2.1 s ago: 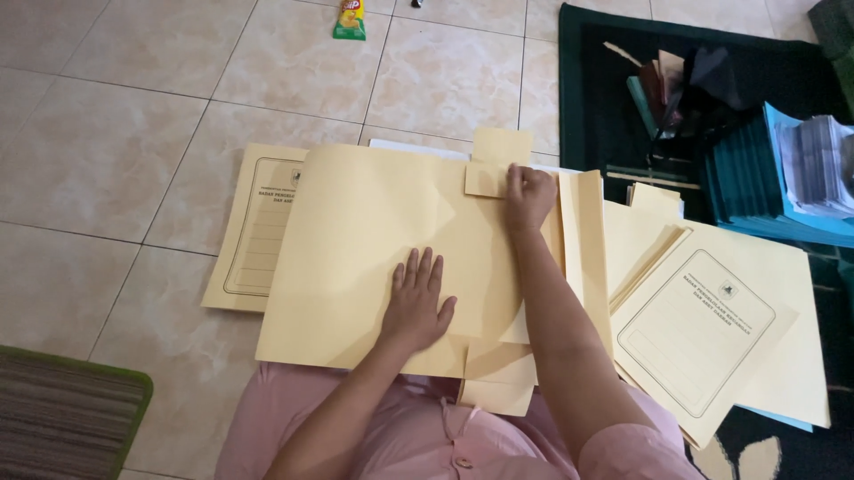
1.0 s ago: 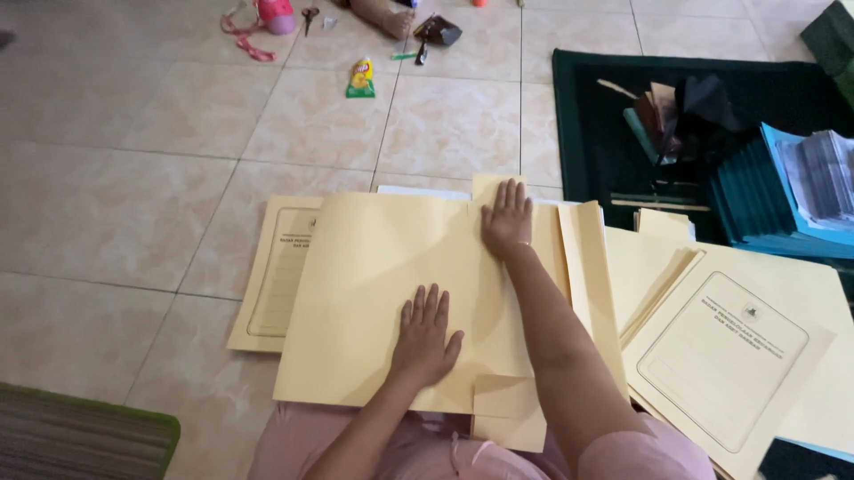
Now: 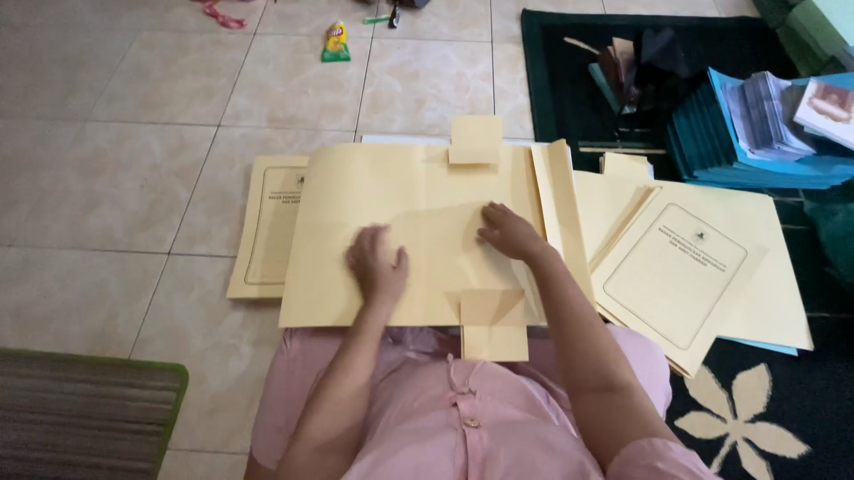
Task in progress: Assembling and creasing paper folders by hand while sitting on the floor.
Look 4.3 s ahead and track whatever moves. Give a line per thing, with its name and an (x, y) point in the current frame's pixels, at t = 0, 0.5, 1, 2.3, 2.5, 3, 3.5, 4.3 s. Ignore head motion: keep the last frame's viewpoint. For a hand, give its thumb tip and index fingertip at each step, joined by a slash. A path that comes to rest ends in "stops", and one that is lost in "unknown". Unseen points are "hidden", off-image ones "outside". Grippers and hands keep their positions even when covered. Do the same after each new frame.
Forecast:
yellow paper folder with printed cover: (430, 237) (429, 225) (427, 226) (491, 221) (491, 226) (485, 235) stops
left hand: (401, 254)/(389, 228) (335, 240)/(290, 251) (295, 244)/(275, 241) (479, 272)/(468, 233) (476, 277)/(466, 237) (488, 283)/(467, 242) stops
right hand: (479, 230)/(485, 209) (518, 239)/(544, 216) (519, 240)/(544, 216) (585, 215)/(573, 204) (523, 254)/(537, 221) (494, 208)/(515, 185) (502, 261)/(518, 230) (493, 254)/(510, 227)

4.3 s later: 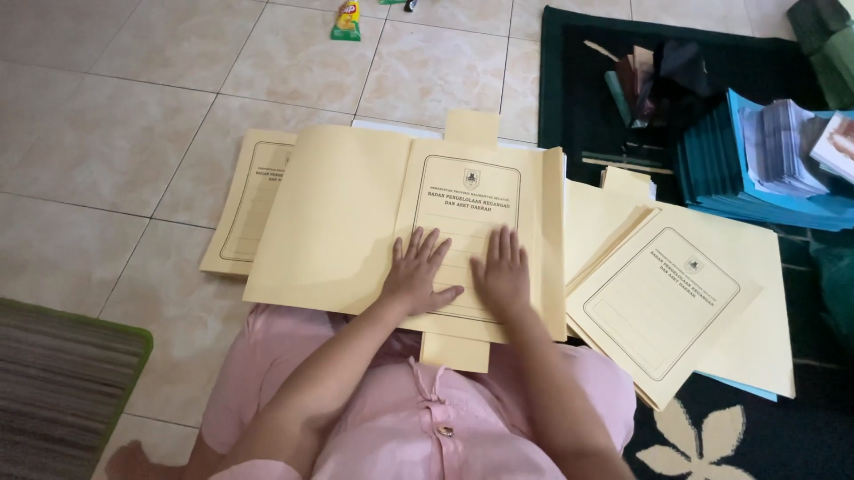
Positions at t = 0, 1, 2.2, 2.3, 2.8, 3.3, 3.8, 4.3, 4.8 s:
left hand: (461, 289)/(446, 243) (465, 284)/(452, 241) (465, 275)/(451, 234) (465, 275)/(450, 233) (464, 263)/(436, 220) (456, 219)/(432, 184) (454, 202)/(428, 167) (446, 282)/(419, 243) (452, 193)/(426, 165)
right hand: (473, 260)/(496, 234) (480, 292)/(507, 268) (491, 178)/(522, 161) (490, 175)/(519, 160) (476, 259)/(503, 236) stops

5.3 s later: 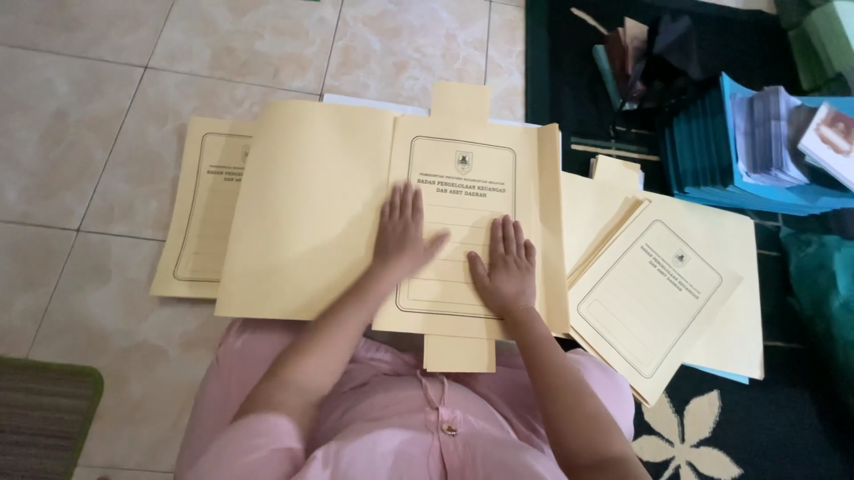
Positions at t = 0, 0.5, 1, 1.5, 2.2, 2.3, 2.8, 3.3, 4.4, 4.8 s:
left hand: (448, 230)/(417, 190) (444, 263)/(413, 223) (444, 270)/(415, 230) (445, 271)/(415, 229) (445, 268)/(416, 226) (445, 270)/(416, 228) (443, 173)/(414, 135) (438, 278)/(408, 235) stops
right hand: (470, 254)/(497, 223) (467, 254)/(495, 222) (468, 176)/(496, 149) (477, 273)/(502, 242) (472, 248)/(501, 217) (473, 269)/(502, 238) (468, 269)/(499, 237) (470, 265)/(501, 233) (469, 206)/(498, 178) (475, 196)/(504, 171)

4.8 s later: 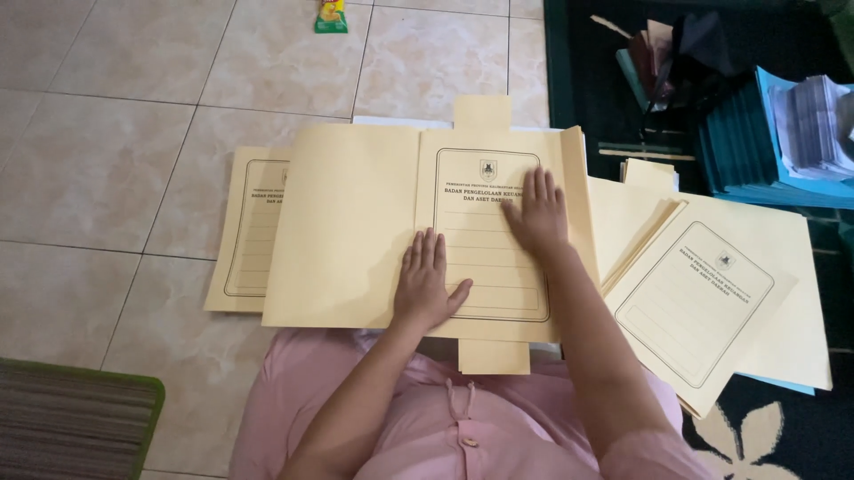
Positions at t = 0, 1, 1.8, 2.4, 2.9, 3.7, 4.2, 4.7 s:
yellow paper folder with printed cover: (491, 231) (496, 232) (493, 232) (492, 232) (496, 215) (507, 251) (729, 225) (685, 268)
left hand: (469, 281)/(440, 239) (471, 283)/(443, 239) (479, 267)/(445, 227) (472, 187)/(440, 158) (460, 267)/(430, 222) (449, 280)/(435, 256) (640, 257)/(616, 218) (631, 291)/(612, 256)
right hand: (503, 202)/(531, 175) (503, 259)/(534, 229) (502, 257)/(531, 228) (502, 254)/(531, 226) (522, 236)/(559, 208) (600, 320)/(605, 312) (756, 354)/(765, 343) (704, 344)/(713, 338)

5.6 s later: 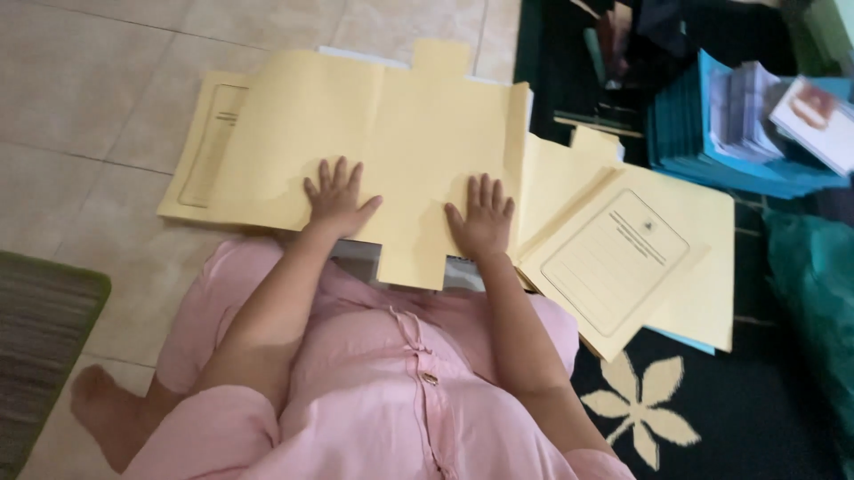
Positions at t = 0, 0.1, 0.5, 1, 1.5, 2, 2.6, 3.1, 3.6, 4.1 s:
right hand: (446, 206)/(472, 181) (445, 207)/(472, 183) (444, 210)/(472, 187) (446, 209)/(469, 186) (446, 209)/(469, 186) (447, 210)/(465, 185) (448, 205)/(461, 180) (453, 206)/(460, 186) (460, 208)/(464, 196) (432, 202)/(460, 187)

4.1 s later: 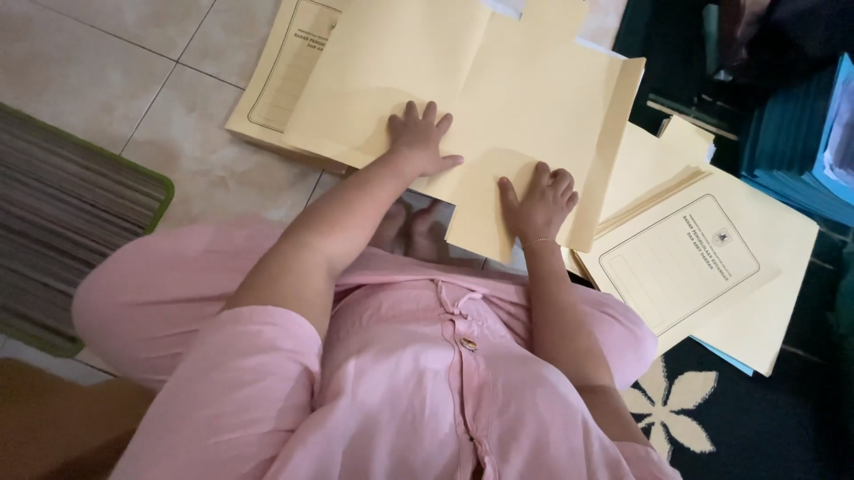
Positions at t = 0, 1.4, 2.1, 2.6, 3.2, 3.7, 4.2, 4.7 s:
left hand: (459, 158)/(447, 119) (461, 174)/(473, 145) (460, 177)/(477, 149) (462, 174)/(478, 147) (460, 178)/(467, 137) (453, 178)/(449, 136) (444, 182)/(440, 138) (452, 184)/(438, 144)
right hand: (505, 181)/(536, 170) (540, 197)/(571, 180) (535, 181)/(567, 180) (537, 174)/(571, 179) (534, 183)/(571, 178) (518, 180)/(555, 168) (507, 185)/(543, 169) (494, 202)/(538, 187)

